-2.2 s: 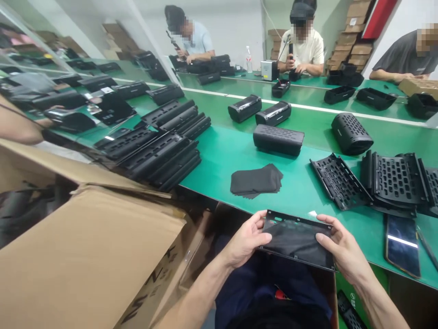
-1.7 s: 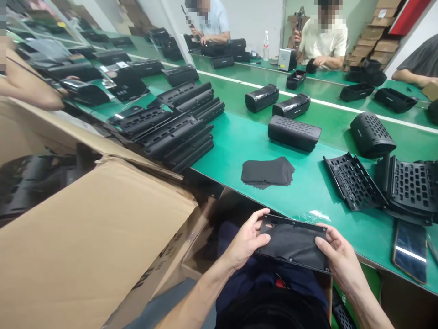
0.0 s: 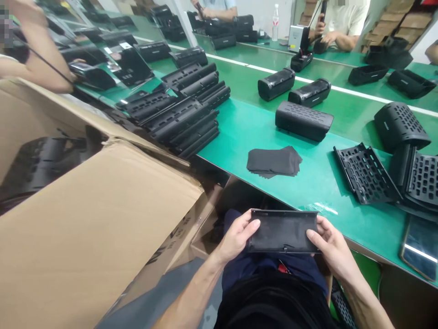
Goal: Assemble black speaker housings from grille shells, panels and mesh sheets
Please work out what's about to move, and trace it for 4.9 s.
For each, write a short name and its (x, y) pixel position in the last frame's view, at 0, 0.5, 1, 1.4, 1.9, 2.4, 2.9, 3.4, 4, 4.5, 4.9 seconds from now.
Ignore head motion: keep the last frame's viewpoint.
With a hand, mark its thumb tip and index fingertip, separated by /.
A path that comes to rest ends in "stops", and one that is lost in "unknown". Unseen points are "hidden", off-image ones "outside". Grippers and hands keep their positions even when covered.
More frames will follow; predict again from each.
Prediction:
black perforated grille shell: (283, 231) (283, 230) (286, 236) (289, 238) (291, 239) (289, 238) (289, 236) (288, 234) (287, 235) (304, 227) (307, 227)
black mesh sheet: (283, 232) (283, 231) (283, 237) (284, 239) (285, 240) (286, 239) (289, 237) (288, 235) (287, 236) (304, 229) (307, 229)
left hand: (260, 220)/(267, 213) (261, 224)/(263, 212) (267, 229)/(270, 218) (270, 231)/(274, 219) (273, 232)/(275, 221) (270, 229)/(272, 219) (268, 230)/(268, 218) (267, 227)/(271, 215) (263, 225)/(270, 216) (270, 217)/(280, 202) (275, 217)/(283, 203)
right hand: (307, 228)/(304, 219) (311, 230)/(315, 217) (296, 247)/(294, 254) (298, 248)/(299, 256) (299, 248)/(302, 259) (306, 250)/(294, 253) (322, 236)/(315, 234) (316, 224)/(313, 230) (314, 221)/(315, 232) (339, 216)/(334, 219) (342, 215)/(335, 217)

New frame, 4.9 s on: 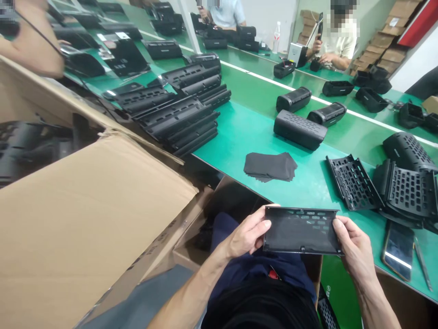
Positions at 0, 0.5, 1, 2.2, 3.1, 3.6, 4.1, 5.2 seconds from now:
black perforated grille shell: (301, 230) (297, 230) (295, 232) (288, 229) (278, 251) (256, 216) (249, 219) (242, 238)
black mesh sheet: (301, 232) (297, 231) (295, 233) (288, 231) (278, 251) (256, 216) (249, 219) hidden
black speaker body: (327, 114) (327, 114) (327, 114) (327, 114) (327, 114) (340, 120) hidden (230, 232)
left hand: (272, 220)/(278, 207) (268, 221)/(275, 207) (269, 226)/(275, 209) (261, 224)/(270, 216) (266, 216)/(290, 246) (236, 205)/(272, 224) (230, 211)/(267, 217) (237, 237)/(263, 204)
right hand: (333, 219)/(326, 221) (329, 219)/(324, 222) (327, 222)/(322, 223) (320, 220)/(314, 221) (305, 218)/(302, 224) (337, 114)/(340, 120) unknown

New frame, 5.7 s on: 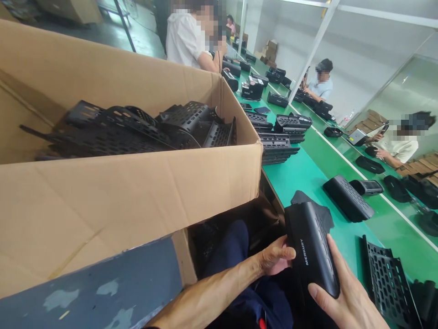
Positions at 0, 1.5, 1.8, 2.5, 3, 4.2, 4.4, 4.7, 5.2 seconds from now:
black perforated grille shell: (290, 256) (344, 241) (339, 235) hidden hidden hidden hidden hidden (314, 296)
black speaker body: (313, 249) (350, 265) (345, 254) (342, 264) (340, 269) (373, 299) (381, 301) (334, 284) (333, 299)
left hand: (295, 256)/(309, 245) (306, 250)/(316, 205) (302, 243)/(307, 205) (291, 238)/(308, 249) (304, 265)/(305, 223) unknown
right hand: (317, 284)/(329, 237) (348, 291)/(373, 270) (357, 285)/(370, 260) unknown

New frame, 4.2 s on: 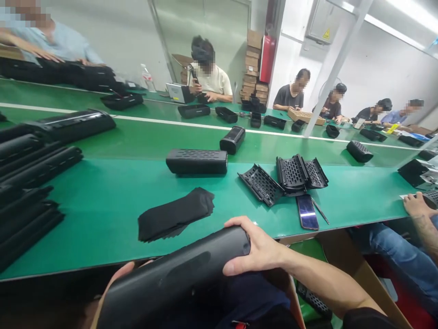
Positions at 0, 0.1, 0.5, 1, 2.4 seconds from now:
black perforated grille shell: hidden hidden hidden (154, 326) outside
black speaker body: (177, 281) (173, 279) (176, 287) (159, 322) outside
right hand: (221, 284)/(223, 227) (228, 292)/(225, 227) (232, 255)/(232, 226) (241, 257)/(241, 237) (240, 296)/(241, 263)

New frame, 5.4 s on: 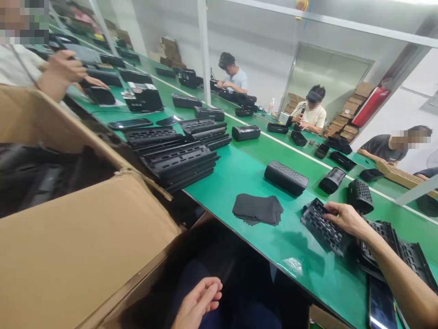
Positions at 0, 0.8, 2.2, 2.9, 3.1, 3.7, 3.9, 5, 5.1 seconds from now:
black perforated grille shell: (324, 225) (295, 247) (298, 254) (288, 267) (284, 268) stops
black mesh sheet: (257, 208) (261, 205) (297, 254) (288, 270) (285, 270) (284, 273) stops
left hand: (220, 279)/(223, 284) (250, 217)/(254, 208) (282, 235)/(282, 237) (271, 252)/(271, 242) (268, 249)/(268, 242) (265, 258)/(266, 245) stops
right hand: (322, 216)/(320, 217) (275, 204)/(278, 207) (313, 243)/(315, 240) (308, 255)/(309, 253) (306, 255)/(307, 253) (305, 254)/(306, 253) (304, 255)/(304, 251) (303, 264)/(302, 252) (303, 264)/(302, 252)

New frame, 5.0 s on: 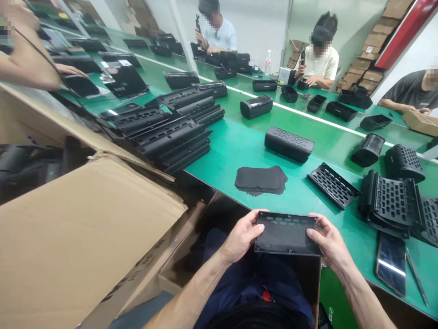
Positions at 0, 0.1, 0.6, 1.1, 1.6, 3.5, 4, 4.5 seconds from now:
black perforated grille shell: (287, 233) (287, 234) (287, 233) (286, 235) (283, 238) hidden (203, 272) (232, 250)
black mesh sheet: (287, 236) (287, 236) (287, 236) (287, 237) (283, 240) hidden (203, 272) (232, 250)
black speaker body: (368, 150) (368, 150) (368, 150) (368, 150) (368, 150) (437, 83) (341, 180) hidden
left hand: (267, 226)/(270, 213) (267, 226)/(270, 213) (264, 232)/(268, 210) (260, 243)/(266, 209) (258, 247)/(264, 213) unknown
right hand: (307, 228)/(309, 217) (308, 228)/(308, 217) (310, 226)/(309, 215) (312, 224)/(310, 214) (311, 226)/(311, 222) outside (378, 192)/(326, 156) unknown

